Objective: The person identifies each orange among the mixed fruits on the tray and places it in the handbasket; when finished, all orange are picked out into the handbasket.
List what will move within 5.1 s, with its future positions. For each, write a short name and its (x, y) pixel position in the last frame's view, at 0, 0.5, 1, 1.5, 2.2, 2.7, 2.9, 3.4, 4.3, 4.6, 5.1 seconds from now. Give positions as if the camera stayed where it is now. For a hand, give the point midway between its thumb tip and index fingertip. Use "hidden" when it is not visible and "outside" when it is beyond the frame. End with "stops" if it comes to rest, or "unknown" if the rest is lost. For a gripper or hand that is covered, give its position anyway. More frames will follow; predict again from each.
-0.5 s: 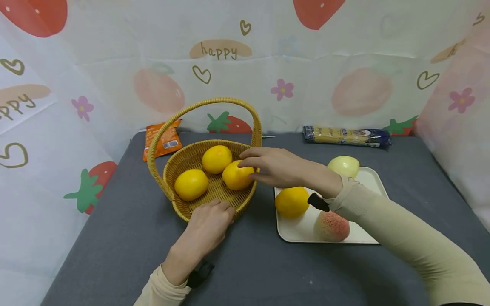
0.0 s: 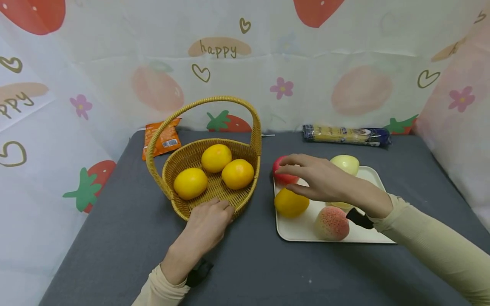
orange: (291, 201) (291, 201) (291, 202) (292, 203) (292, 201) (293, 186) (290, 182) (281, 169) (243, 164) (234, 167) (222, 173)
right hand: (277, 180) (281, 194) (284, 202) (285, 201) (286, 198) (286, 185) (285, 181) (273, 169) (239, 164) (230, 166) (220, 172)

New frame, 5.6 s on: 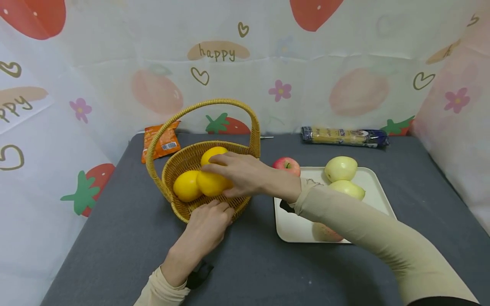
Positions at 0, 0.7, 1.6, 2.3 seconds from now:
orange: (214, 181) (211, 188) (214, 194) (214, 195)
right hand: (213, 179) (210, 186) stops

